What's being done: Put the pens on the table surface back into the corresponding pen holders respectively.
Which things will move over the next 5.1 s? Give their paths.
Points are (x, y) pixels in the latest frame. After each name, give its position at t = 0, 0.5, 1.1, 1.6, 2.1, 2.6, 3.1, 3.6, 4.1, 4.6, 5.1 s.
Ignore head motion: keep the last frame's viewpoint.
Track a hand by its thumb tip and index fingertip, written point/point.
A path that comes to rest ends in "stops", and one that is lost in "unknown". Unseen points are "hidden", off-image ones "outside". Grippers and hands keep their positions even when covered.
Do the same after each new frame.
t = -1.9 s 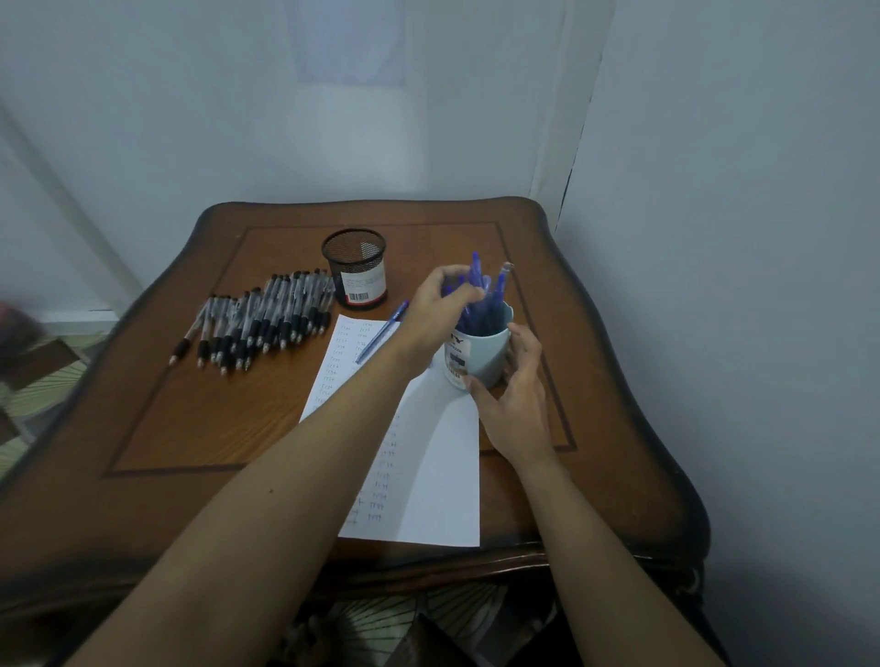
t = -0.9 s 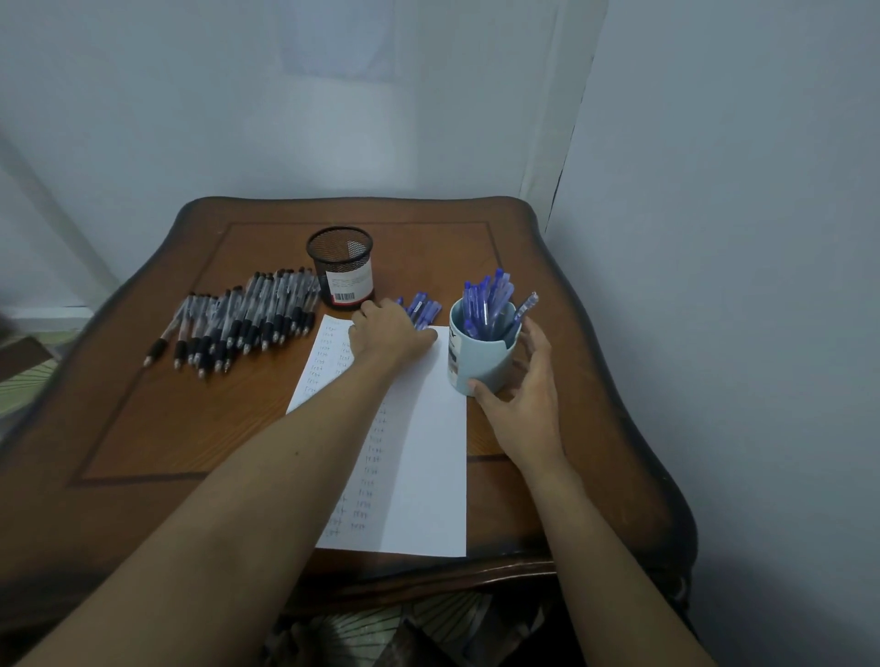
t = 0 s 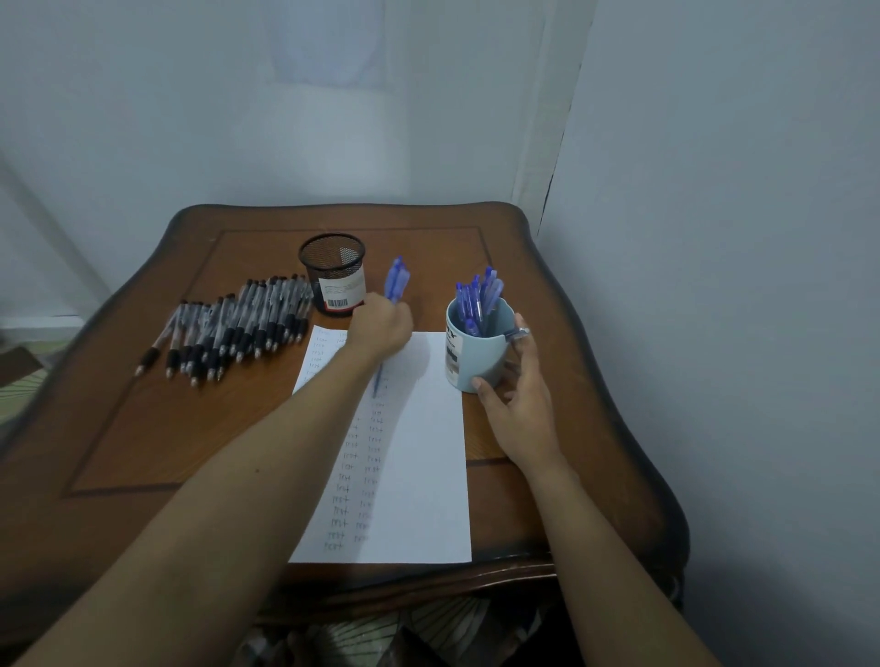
light blue pen cup: (476, 351) (477, 352) (483, 353) (477, 350) (467, 342) (454, 304) stops
black mesh pen holder: (334, 275) (334, 275) (334, 275) (334, 275) (334, 275) (334, 275) (334, 275) (334, 275) (332, 273) (331, 274) (349, 320)
bunch of blue pens: (389, 309) (390, 244) (456, 282) (465, 304) hidden hidden hidden hidden hidden hidden hidden
left hand: (397, 303)/(385, 310) (394, 230)/(384, 227) (473, 313)/(473, 279) (427, 298)/(444, 295) (393, 375)/(368, 339) (398, 363)/(374, 330) (362, 358)/(353, 335) (269, 404)/(251, 373) stops
right hand: (472, 375)/(514, 321) (471, 373)/(512, 320) (468, 371)/(510, 321) (474, 376)/(513, 323) (440, 365)/(496, 309) (430, 324)/(481, 274) (431, 338)/(492, 285) (354, 369)/(367, 327) (325, 310)/(347, 257) (326, 288)/(344, 262) (342, 340)/(364, 311)

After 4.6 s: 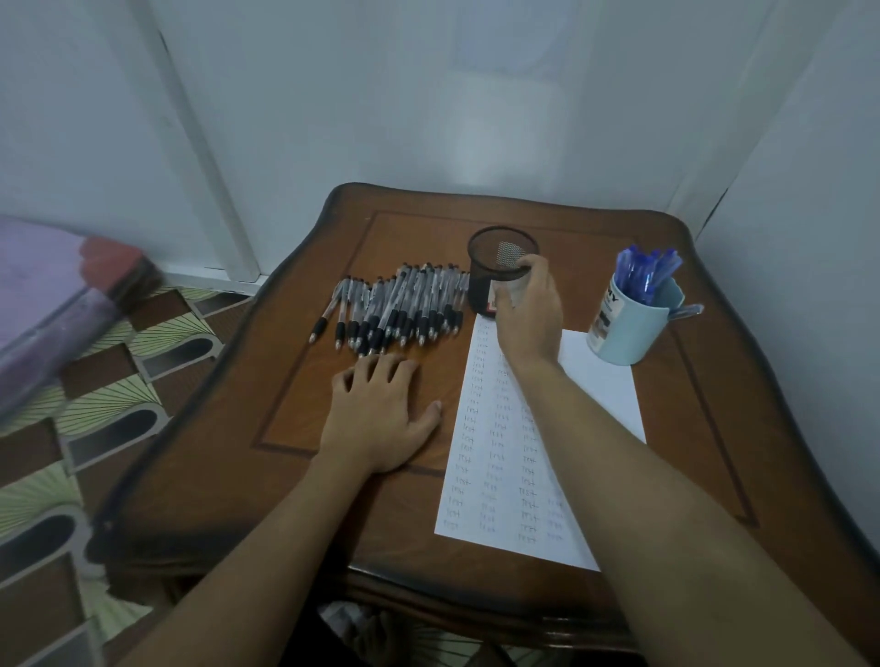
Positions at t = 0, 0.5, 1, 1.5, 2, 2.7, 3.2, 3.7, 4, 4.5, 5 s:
black mesh pen holder: (500, 271) (531, 325) (538, 361) (513, 347) (506, 347) (505, 346) (505, 346) (505, 346) (508, 348) stops
bunch of black pens: (355, 312) (355, 312) (355, 312) (355, 305) (363, 309) (365, 313) (366, 317) (390, 295) (439, 276) (456, 262) (519, 310)
left hand: (438, 398)/(416, 360) (439, 400)/(414, 362) (439, 399)/(413, 361) (387, 322)/(367, 314) (391, 292)/(328, 284) (395, 312)/(349, 317) (383, 321)/(364, 327) (419, 297)/(412, 301) (464, 268)/(454, 269) (470, 255)/(444, 257) (516, 298)/(507, 266)
right hand: (499, 286)/(520, 261) (527, 346)/(554, 319) (512, 406)/(570, 342) (494, 385)/(553, 324) (489, 389)/(546, 325) (488, 389)/(544, 323) (488, 389)/(545, 325) (496, 393)/(546, 321) (498, 395)/(553, 322) (498, 390)/(548, 322) (509, 382)/(548, 324)

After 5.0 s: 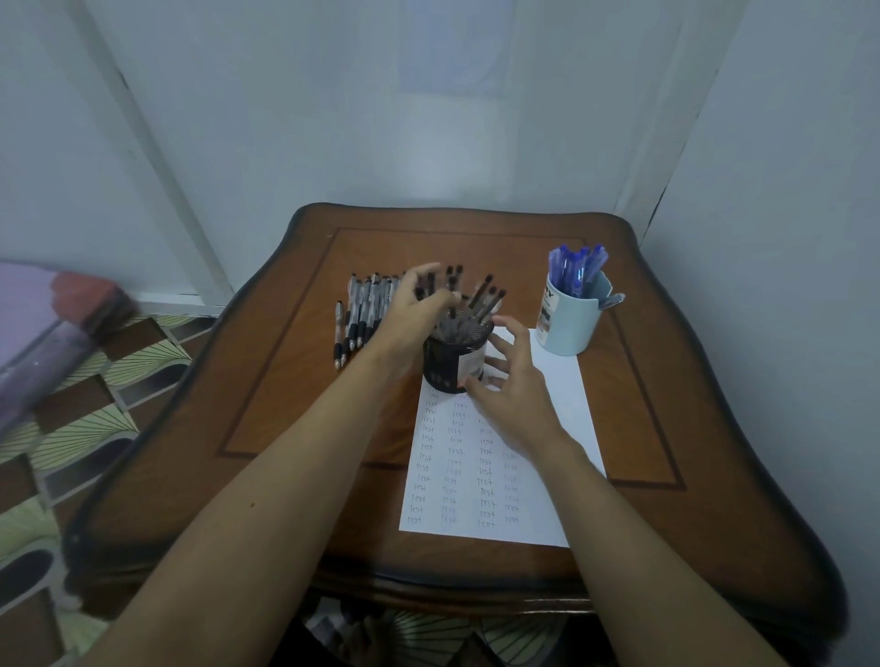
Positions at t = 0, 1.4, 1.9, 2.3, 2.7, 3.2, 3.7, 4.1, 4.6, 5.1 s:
bunch of black pens: (360, 314) (365, 310) (371, 308) (362, 316) (346, 322) (360, 282) (397, 262) (393, 275) (426, 269) (436, 285)
left hand: (456, 299)/(447, 270) (386, 306)/(326, 310) (399, 309)/(347, 313) (384, 307)/(356, 325) (365, 319)/(345, 330) (384, 273)/(370, 276) (435, 261)/(408, 261) (414, 264)/(400, 274) (462, 287)/(442, 279) (482, 280)/(423, 246)

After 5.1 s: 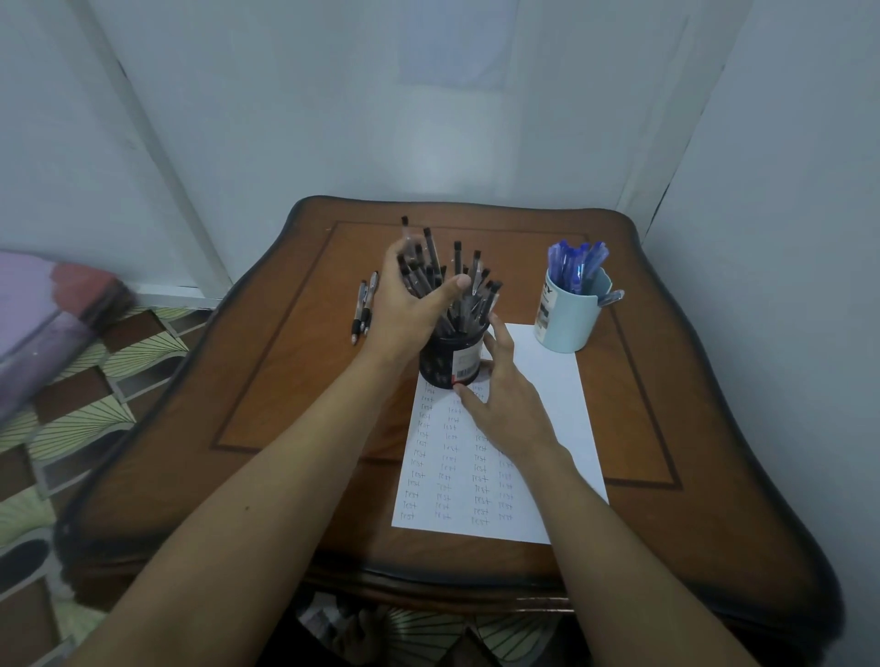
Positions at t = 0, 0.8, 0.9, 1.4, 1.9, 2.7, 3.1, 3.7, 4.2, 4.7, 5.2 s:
bunch of black pens: (432, 279) (440, 287) (440, 287) (449, 290) (459, 288) (455, 294) hidden hidden hidden hidden hidden
bunch of black pens: (366, 307) (366, 307) (366, 307) (366, 307) (366, 307) (366, 307) (379, 301) (391, 297) (373, 304) (362, 315) (347, 288)
left hand: (479, 275)/(420, 239) (439, 307)/(436, 268) (459, 305)/(440, 275) (477, 318)/(448, 263) (494, 299)/(462, 255) (487, 278)/(464, 244) (369, 303)/(362, 300) (412, 303)/(363, 300) (392, 316)/(363, 318) (374, 329)/(356, 333) (365, 263)/(363, 270)
right hand: (451, 388)/(486, 313) (449, 383)/(488, 310) (455, 388)/(489, 312) (509, 393)/(519, 361) (509, 395)/(522, 362) (509, 403)/(514, 359) (446, 371)/(489, 314) (447, 367)/(485, 315) (450, 381)/(485, 317) stops

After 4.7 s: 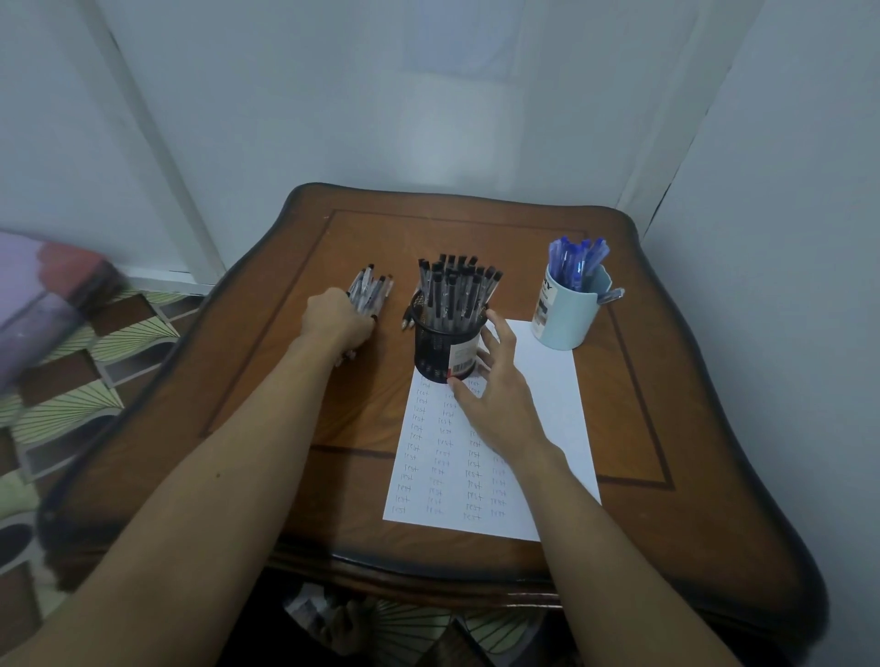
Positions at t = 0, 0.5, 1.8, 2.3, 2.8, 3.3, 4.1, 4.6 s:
bunch of black pens: (359, 305) (345, 277) (416, 254) (422, 257) (446, 280) (443, 283) (450, 288) hidden
left hand: (371, 320)/(352, 324) (363, 252)/(361, 260) (454, 267)/(446, 270) (441, 259)/(439, 254) (494, 302)/(445, 260) (466, 266)/(425, 210) (463, 298)/(445, 273) (456, 291)/(438, 271)
right hand: (445, 380)/(485, 311) (445, 380)/(484, 313) (451, 381)/(485, 312) (535, 379)/(537, 347) (538, 388)/(551, 356) stops

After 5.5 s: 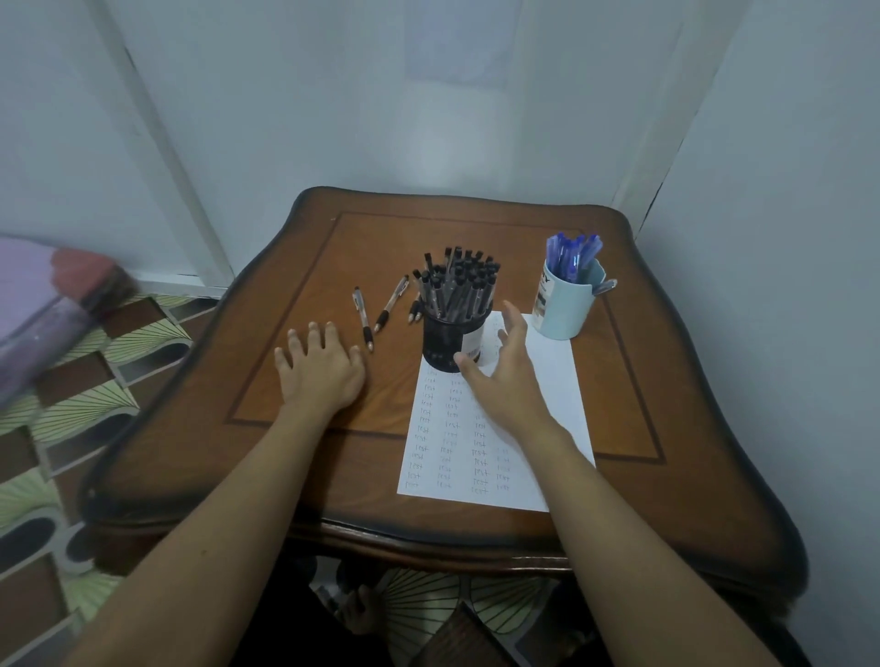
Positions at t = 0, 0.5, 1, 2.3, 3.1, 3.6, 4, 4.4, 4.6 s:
black mesh pen holder: (454, 336) (452, 336) (498, 339) (510, 346) stops
small bunch of black pens: (390, 305) (390, 305) (390, 305) (422, 290) (406, 273) (435, 233) (490, 250) (487, 274) (489, 276)
left hand: (355, 342)/(327, 321) (359, 343)/(329, 323) (358, 344)/(328, 324) (430, 293)/(399, 287) (414, 254)/(416, 257) (441, 224)/(436, 218) (502, 241)/(502, 229) (519, 278)/(505, 288) (497, 274)/(480, 235)
right hand: (455, 354)/(498, 302) (435, 348)/(484, 302) (478, 344)/(533, 311) (501, 369)/(544, 319) (500, 370)/(545, 322) (502, 373)/(542, 322) (503, 372)/(542, 322) (555, 383)/(556, 351) (565, 390)/(576, 361)

